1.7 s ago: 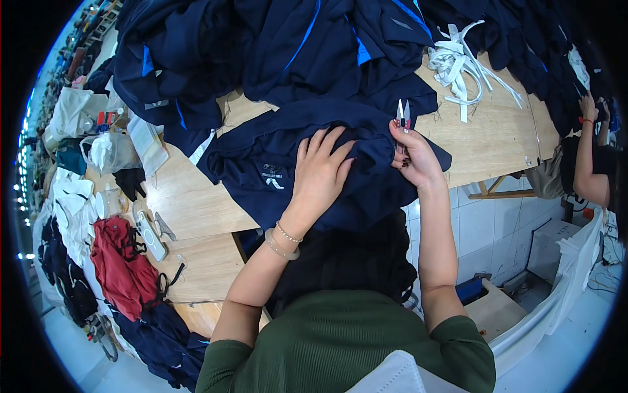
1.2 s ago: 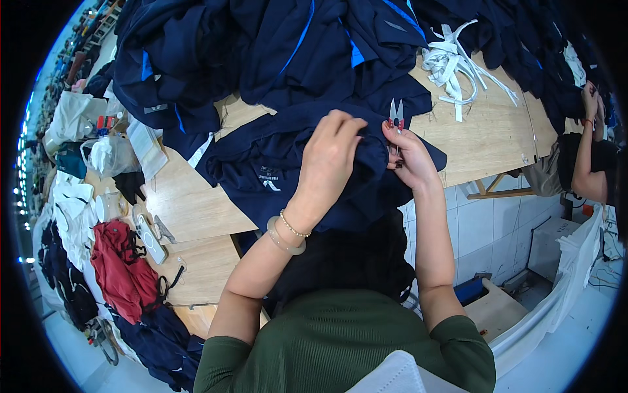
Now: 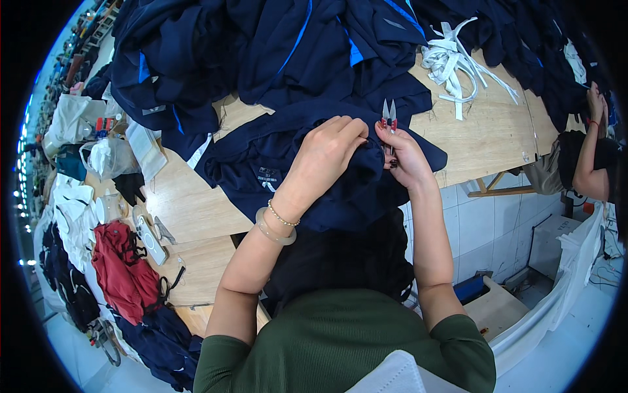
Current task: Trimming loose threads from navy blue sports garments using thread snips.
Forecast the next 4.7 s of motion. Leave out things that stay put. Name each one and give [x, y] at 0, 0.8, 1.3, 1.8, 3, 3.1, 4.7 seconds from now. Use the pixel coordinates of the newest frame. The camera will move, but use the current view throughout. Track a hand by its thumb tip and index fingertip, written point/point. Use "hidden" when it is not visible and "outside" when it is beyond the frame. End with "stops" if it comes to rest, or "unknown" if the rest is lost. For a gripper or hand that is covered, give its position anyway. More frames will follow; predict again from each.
red-handled thread snips: [390, 123] [388, 124] [386, 125] [404, 125] [378, 120] [384, 116] [385, 127]
left hand: [361, 140]/[360, 136] [359, 144]/[365, 138] [363, 139]/[366, 136] [352, 123]/[355, 122] [355, 117]/[358, 116] [353, 117]/[356, 115] unknown
right hand: [376, 124]/[382, 136] [376, 123]/[379, 137] [373, 126]/[373, 137] [400, 129]/[401, 118] [388, 124]/[388, 114] [391, 121]/[392, 111] [392, 132]/[393, 123]

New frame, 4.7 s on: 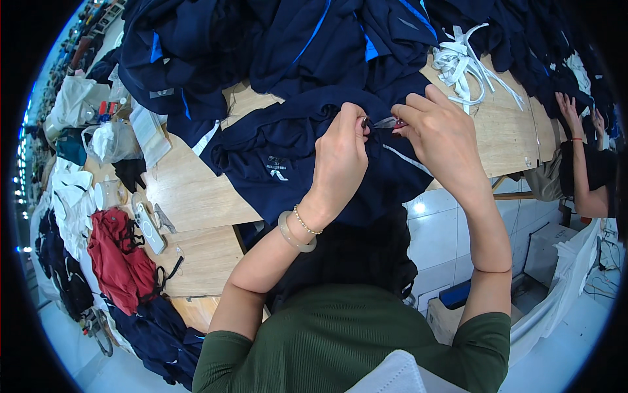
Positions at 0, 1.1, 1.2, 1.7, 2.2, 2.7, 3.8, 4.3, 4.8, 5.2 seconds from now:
red-handled thread snips: [396, 123] [431, 108] [434, 113] [409, 146] [418, 145] [420, 140] [304, 99] stops
right hand: [403, 128]/[405, 119] [426, 115]/[430, 100] [422, 119]/[426, 106] [395, 147]/[399, 138] [404, 145]/[409, 142] [406, 141]/[410, 138] [296, 106]/[296, 101] [290, 102]/[295, 105] stops

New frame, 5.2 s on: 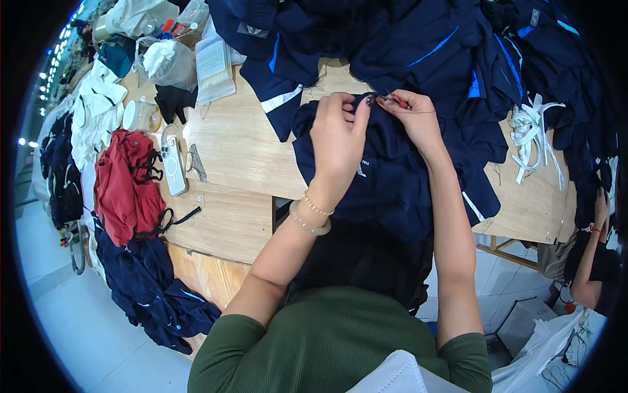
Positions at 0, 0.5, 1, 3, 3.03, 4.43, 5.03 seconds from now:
red-handled thread snips: [397, 101] [396, 105] [392, 111] [410, 148] [409, 147] [391, 127] [387, 119]
left hand: [360, 103]/[351, 103] [353, 112]/[352, 110] [359, 102]/[355, 103] [366, 120]/[377, 119] [365, 120]/[377, 119] [367, 131]/[374, 135] [370, 137]/[372, 137]
right hand: [379, 102]/[382, 105] [381, 109]/[378, 105] [376, 113]/[377, 110] [402, 140]/[404, 136] [400, 141]/[404, 137] [394, 121]/[392, 138] [384, 113]/[389, 131]

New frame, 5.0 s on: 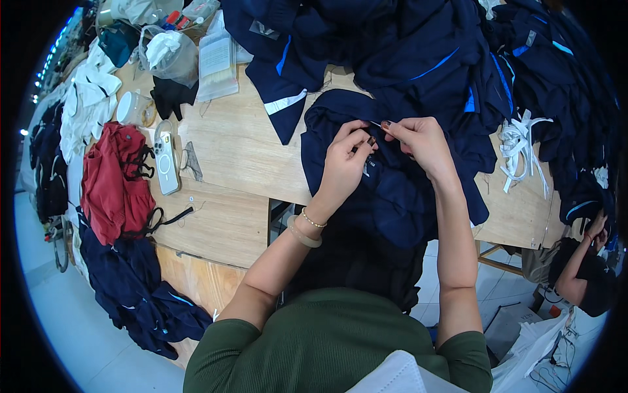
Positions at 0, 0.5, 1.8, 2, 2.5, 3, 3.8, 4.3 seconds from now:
red-handled thread snips: [388, 129] [387, 126] [413, 109] [399, 116] [381, 120] stops
left hand: [370, 144]/[371, 145] [371, 143]/[373, 145] [364, 109]/[362, 105] [361, 115]/[359, 110] [363, 121]/[360, 116] stops
right hand: [386, 122]/[389, 140] [385, 122]/[390, 137] [413, 105]/[402, 119] [404, 111]/[394, 128] [381, 117]/[383, 137] stops

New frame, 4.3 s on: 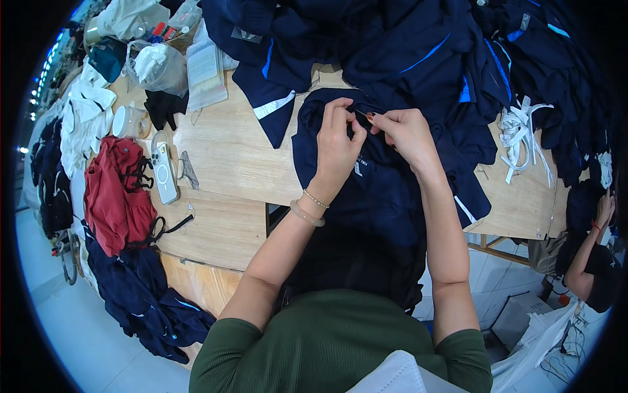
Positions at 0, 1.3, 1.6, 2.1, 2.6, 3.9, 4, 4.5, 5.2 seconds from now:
red-handled thread snips: [371, 117] [394, 89] [384, 95] [362, 118] [361, 117] [398, 100] [422, 101] [490, 147] [563, 227]
left hand: [357, 121]/[352, 118] [330, 102]/[330, 100] [335, 124]/[332, 122] [337, 127]/[334, 124] [338, 127]/[336, 124] [191, 159]/[183, 149] [219, 142]/[218, 134] [192, 354]/[331, 366] [290, 279]/[372, 264]
right hand: [372, 114]/[376, 133] [400, 80]/[381, 93] [387, 94]/[379, 112] [361, 114]/[366, 133] [360, 115]/[367, 132] [407, 96]/[388, 114] [437, 93]/[407, 105] [601, 253]/[589, 265] [572, 236]/[550, 228]

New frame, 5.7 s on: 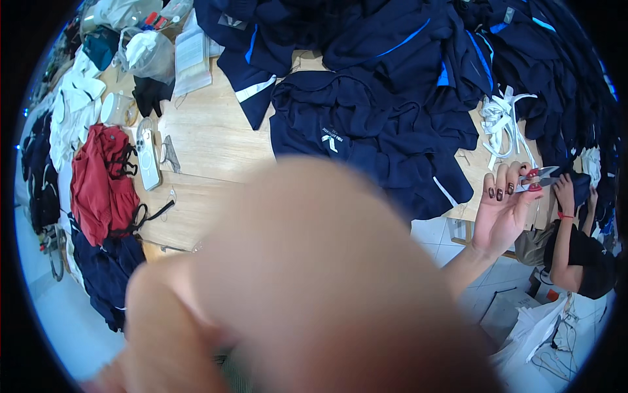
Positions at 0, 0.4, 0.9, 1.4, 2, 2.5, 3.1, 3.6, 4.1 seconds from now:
navy sports garment with white logo: [369, 142] [369, 142] [368, 158] stops
red-handled thread snips: [531, 180] [469, 104] [438, 118] [441, 96] [406, 101] [405, 99] [427, 102] [426, 93] [427, 96]
left hand: [306, 184]/[347, 183] [407, 84]/[411, 83] [370, 111]/[369, 103] [372, 91]/[370, 93] [377, 87]/[376, 88] [376, 88]/[376, 88] [378, 115]/[382, 108] [369, 96]/[369, 94] [374, 116]/[385, 110]
right hand: [545, 193]/[526, 172] [468, 98]/[454, 103] [437, 110]/[427, 119] [439, 92]/[435, 97] [405, 105]/[417, 102] [403, 102]/[415, 101] [412, 102]/[423, 99] [419, 95]/[425, 95] [418, 98]/[425, 96]

